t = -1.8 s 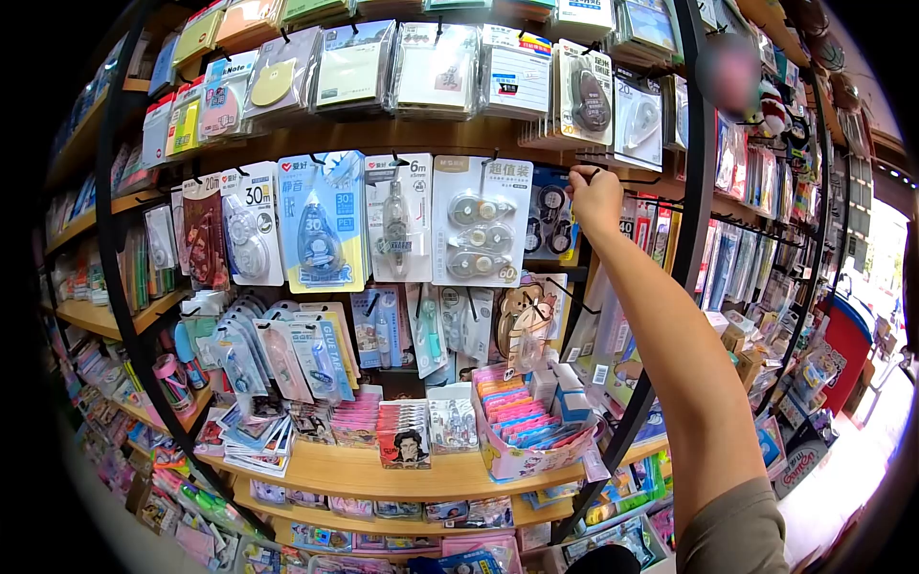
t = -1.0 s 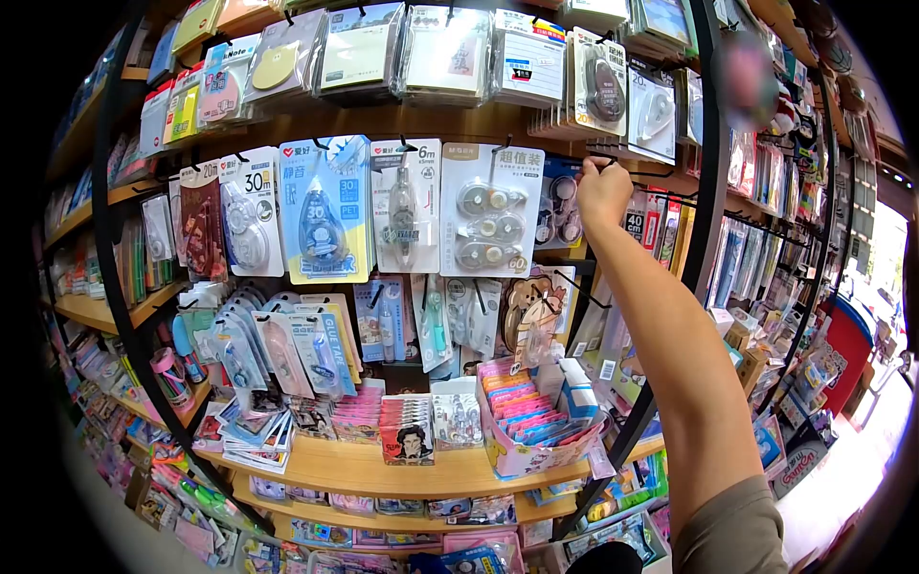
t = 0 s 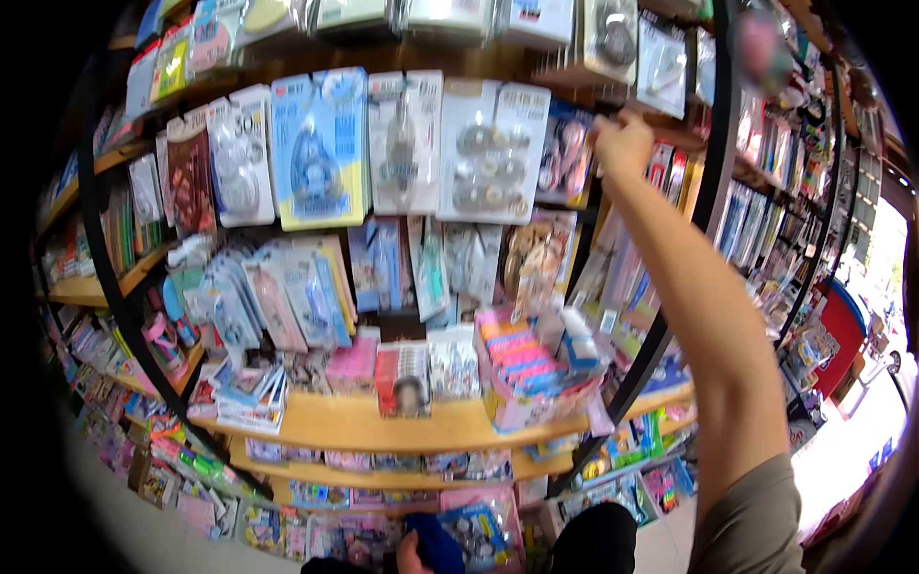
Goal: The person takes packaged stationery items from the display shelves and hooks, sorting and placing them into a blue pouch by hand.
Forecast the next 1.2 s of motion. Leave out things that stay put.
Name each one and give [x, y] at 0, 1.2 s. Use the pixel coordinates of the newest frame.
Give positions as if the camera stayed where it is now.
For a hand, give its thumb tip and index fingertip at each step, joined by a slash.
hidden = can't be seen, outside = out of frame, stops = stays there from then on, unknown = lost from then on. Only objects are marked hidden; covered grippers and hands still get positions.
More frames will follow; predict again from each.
blue cloth pouch: [435, 542] [420, 559]
left hand: [411, 528]/[424, 520] [398, 548]/[405, 547]
right hand: [602, 114]/[611, 113] [487, 554]/[509, 533]

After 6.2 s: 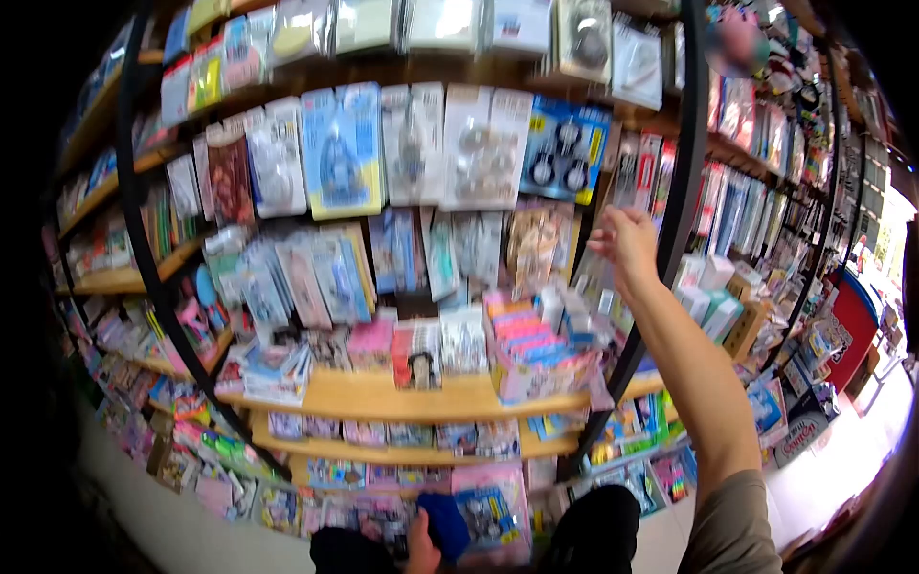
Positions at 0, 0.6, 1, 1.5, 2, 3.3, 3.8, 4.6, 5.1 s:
blue cloth pouch: [445, 525] [422, 529] [424, 526] [438, 537] [434, 507] [442, 507] stops
blue correction tape value pack: [487, 517] [478, 517] [486, 520] [490, 512] [475, 526] [605, 143] [604, 147] stops
left hand: [417, 512]/[431, 509] [395, 517]/[408, 513] [397, 513]/[410, 509] [427, 518]/[437, 519] [462, 529]/[451, 515] [429, 519]/[440, 515] unknown
right hand: [611, 207]/[610, 214] [475, 533]/[511, 519] [493, 536]/[507, 524] [508, 531]/[508, 515] [491, 553]/[510, 521] [606, 184]/[639, 173] unknown

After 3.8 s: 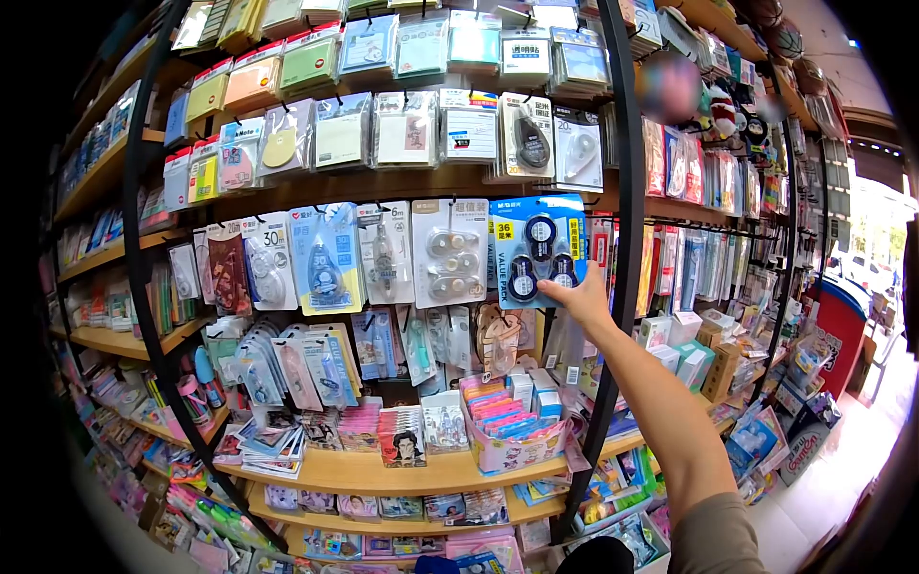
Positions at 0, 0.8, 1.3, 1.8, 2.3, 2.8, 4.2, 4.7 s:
blue cloth pouch: [435, 568] [436, 566] [438, 567] [436, 569] outside outside outside outside
blue correction tape value pack: [545, 246] [543, 253] [544, 249] [528, 250] [522, 279] [522, 279] hidden hidden
blue correction tape value pack: [478, 565] [478, 565] [478, 565] [478, 565] [478, 565] outside [542, 245] [537, 253]

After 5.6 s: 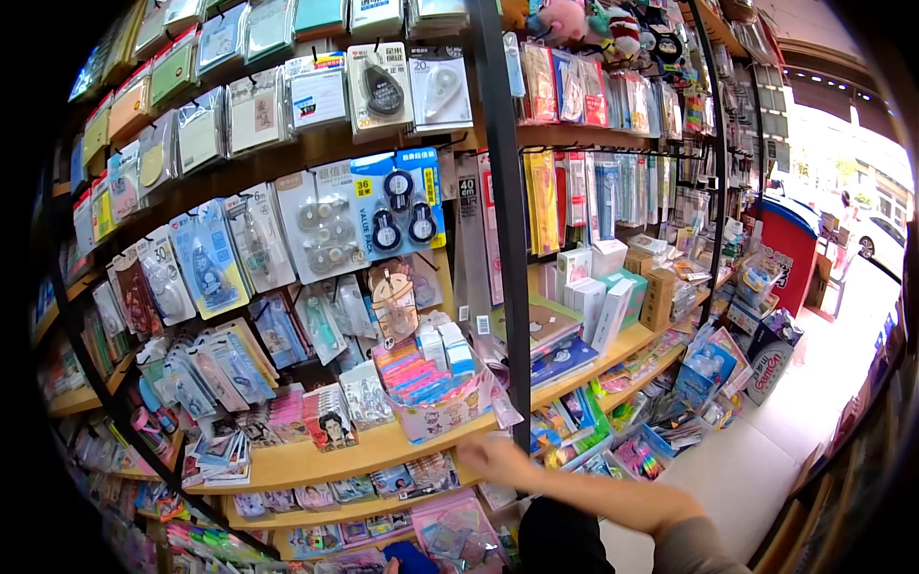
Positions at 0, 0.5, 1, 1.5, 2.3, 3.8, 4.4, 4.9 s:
blue cloth pouch: [411, 560] outside [489, 535] [466, 546] outside outside outside outside
left hand: [395, 558]/[409, 557] outside/[445, 568] outside [421, 549]/[420, 550] [408, 561]/[407, 564] [165, 396]/[149, 385] [163, 377]/[162, 366] [167, 371]/[169, 364]
right hand: [461, 463]/[460, 452] [467, 568]/[458, 562] [495, 514]/[467, 525] [478, 523]/[456, 530] [429, 571]/outside outside [374, 565]/[353, 567] outside

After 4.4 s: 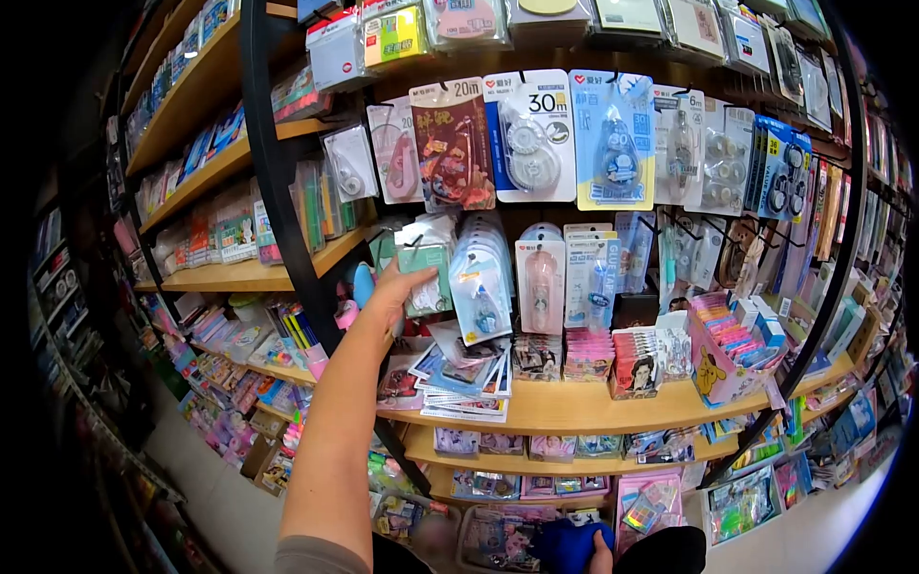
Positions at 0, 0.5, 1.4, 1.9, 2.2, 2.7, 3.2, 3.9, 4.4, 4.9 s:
blue cloth pouch: [572, 545] [603, 560] [588, 562] outside outside outside outside outside [586, 569] outside
bunch of green and white packets: [425, 273] [429, 266] [368, 284] [534, 546] [548, 569] [490, 564] [509, 542] stops
left hand: [434, 270]/[425, 255] [440, 264]/[437, 255] [366, 296]/[383, 274] [532, 553]/[541, 546] [549, 573]/[557, 569] [501, 565]/[500, 565] [515, 544]/[506, 545] [504, 568]/[495, 566] outside outside
right hand: [601, 533]/[573, 533] [632, 549]/[608, 548] [617, 548]/[589, 550] [576, 554]/[556, 559] [552, 572]/outside [568, 570]/[566, 571] [565, 570]/[565, 573] [565, 573]/outside [591, 570]/[592, 571] outside

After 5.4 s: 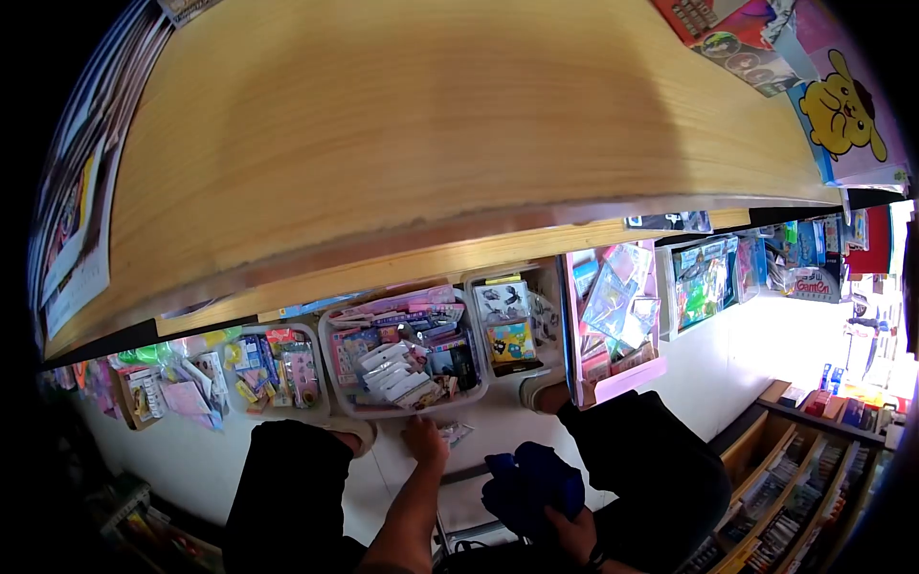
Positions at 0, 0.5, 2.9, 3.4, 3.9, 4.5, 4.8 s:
small clear packet: [454, 433] [445, 373] hidden hidden hidden hidden hidden
left hand: [439, 429]/[432, 424] [449, 408]/[429, 400] unknown

